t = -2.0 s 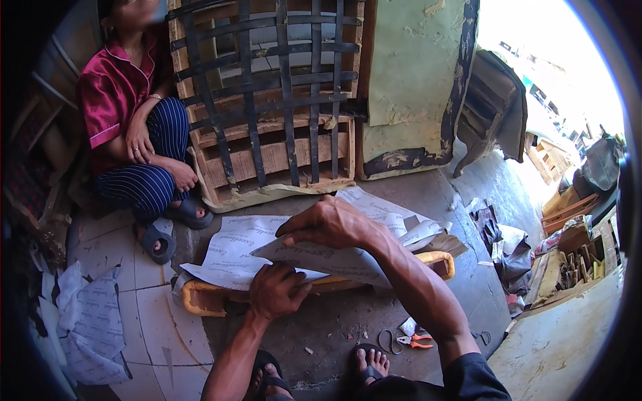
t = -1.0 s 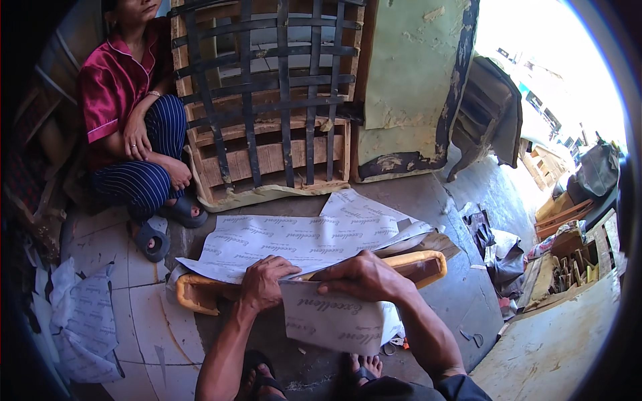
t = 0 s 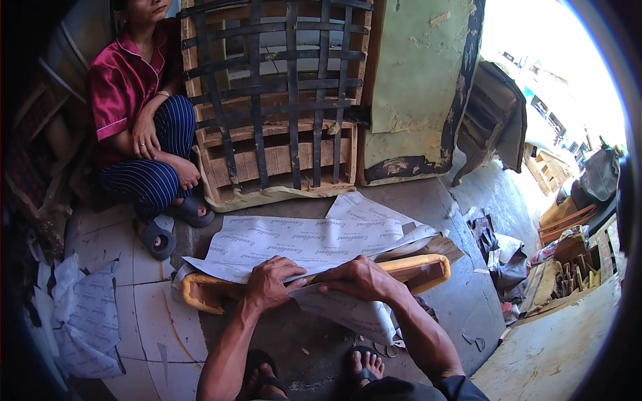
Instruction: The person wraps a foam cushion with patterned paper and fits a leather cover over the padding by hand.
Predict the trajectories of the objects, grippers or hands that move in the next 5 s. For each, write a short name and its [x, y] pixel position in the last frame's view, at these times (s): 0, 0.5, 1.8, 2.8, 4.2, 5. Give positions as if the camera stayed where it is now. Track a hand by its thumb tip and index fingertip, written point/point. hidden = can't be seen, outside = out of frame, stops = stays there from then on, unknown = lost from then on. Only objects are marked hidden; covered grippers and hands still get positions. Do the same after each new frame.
left hand: [303, 279]/[302, 269] [303, 279]/[303, 269] [275, 261]/[276, 268] [281, 267]/[281, 270] [252, 281]/[250, 279] [249, 278]/[246, 277]
right hand: [325, 285]/[320, 276] [325, 285]/[319, 276] [321, 269]/[329, 242] [302, 304]/[297, 293] [385, 284]/[386, 274] [395, 256]/[393, 245]

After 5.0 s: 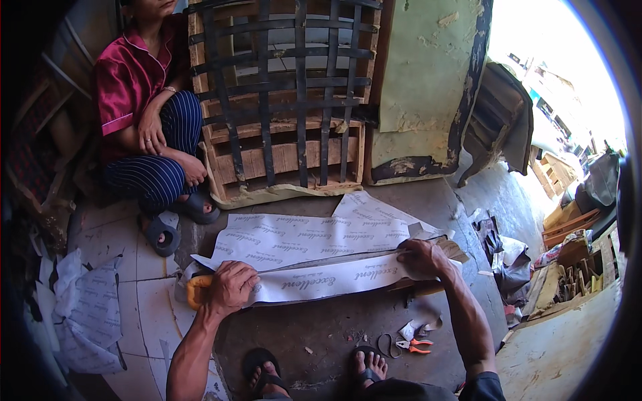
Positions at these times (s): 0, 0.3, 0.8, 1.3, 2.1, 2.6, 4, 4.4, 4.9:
taupe leather cover with white printed backing: [316, 259] [320, 257] [335, 254] [335, 248] [338, 248] [337, 248] [343, 249] [342, 251] [337, 256]
wooden frame padded with yellow foam: [321, 288] [324, 286] [339, 285] [339, 282] [341, 281] [340, 281] [345, 284] [345, 285] [342, 289]

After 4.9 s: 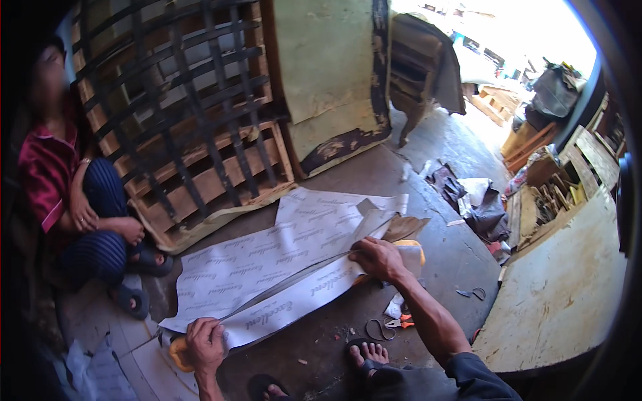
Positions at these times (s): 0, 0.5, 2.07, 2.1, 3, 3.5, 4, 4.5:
taupe leather cover with white printed backing: [286, 269] [288, 296] [311, 320] [309, 322] [305, 329] [296, 329] [279, 339] [264, 355]
wooden frame padded with yellow foam: [304, 299] [301, 328] [338, 362] [340, 360] hidden hidden hidden hidden
left hand: [219, 324]/[216, 322] [239, 362]/[237, 361] [236, 373]/[230, 367] [224, 365]/[213, 359] outside [217, 371]/[210, 370] [209, 398]/[204, 396] outside
right hand: [352, 255]/[356, 248] [372, 288]/[377, 279] [394, 300]/[399, 287] [395, 288]/[401, 273] [447, 301]/[440, 305] [425, 272]/[432, 264] [391, 265]/[384, 256] [206, 315]/[212, 298]

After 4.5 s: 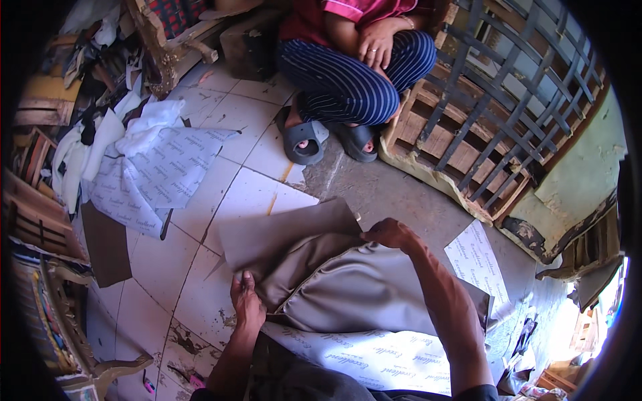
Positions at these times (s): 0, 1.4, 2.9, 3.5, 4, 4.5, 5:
taupe leather cover with white printed backing: [356, 299] [339, 299] [354, 300] [342, 301] [341, 302] [341, 305] [346, 304]
left hand: [243, 275]/[244, 271] [259, 312]/[260, 313] [263, 301]/[255, 288] [292, 282]/[280, 269] [288, 302]/[279, 296] [300, 318]/[288, 305] [294, 321]/[278, 322]
right hand: [357, 227]/[366, 219] [336, 222]/[341, 214] [300, 272]/[321, 239] [297, 269]/[295, 256] [304, 275]/[296, 264] [320, 281]/[309, 276] [313, 265]/[312, 258]

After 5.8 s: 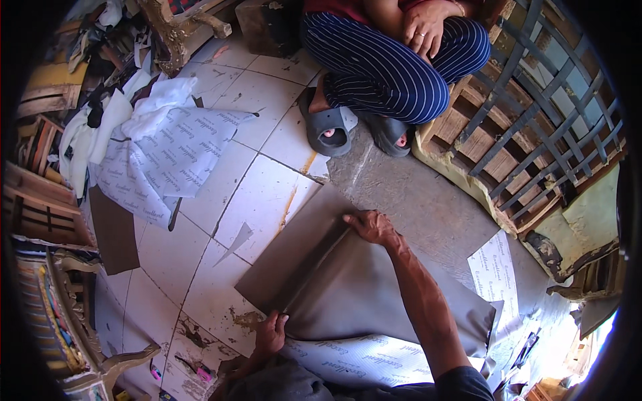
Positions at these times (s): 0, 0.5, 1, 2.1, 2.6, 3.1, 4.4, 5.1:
taupe leather cover with white printed backing: [361, 303] [360, 306] [362, 314] [383, 320] [430, 329] [459, 367] stops
left hand: [286, 314]/[280, 319] [284, 317]/[280, 320] [284, 316]/[280, 320] [251, 305]/[245, 299] [294, 275]/[290, 263] [479, 327]/[484, 327] [481, 346]/[473, 353] [478, 339]/[473, 341]
right hand: [344, 218]/[353, 220] [339, 225]/[350, 219] [320, 252]/[332, 240] [322, 244]/[331, 239] [446, 352]/[457, 344] [446, 393]/[445, 394] [435, 391]/[436, 389] [444, 390]/[435, 389]

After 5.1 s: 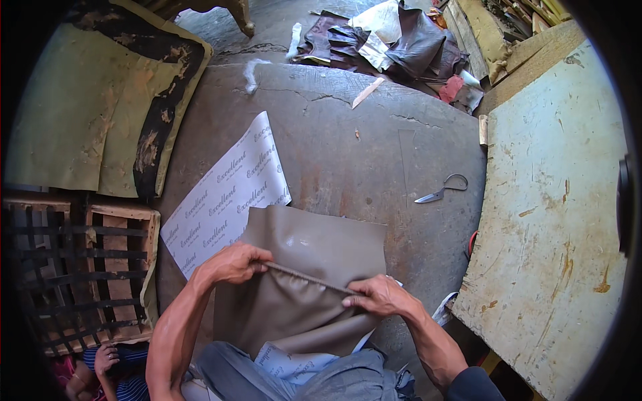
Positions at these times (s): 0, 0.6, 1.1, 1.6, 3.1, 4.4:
taupe leather cover with white printed backing: [299, 289] [304, 294] [305, 293] [319, 292] [306, 290] [315, 281]
left hand: [261, 269]/[271, 264] [251, 294]/[254, 283] [238, 273]/[242, 257] [230, 247]/[231, 235] [244, 247]/[244, 231] [287, 301]/[286, 283]
right hand: [345, 302]/[353, 298] [362, 318]/[359, 304] [379, 290]/[371, 286] [406, 286]/[414, 276] [372, 268]/[387, 261] [330, 316]/[337, 300]

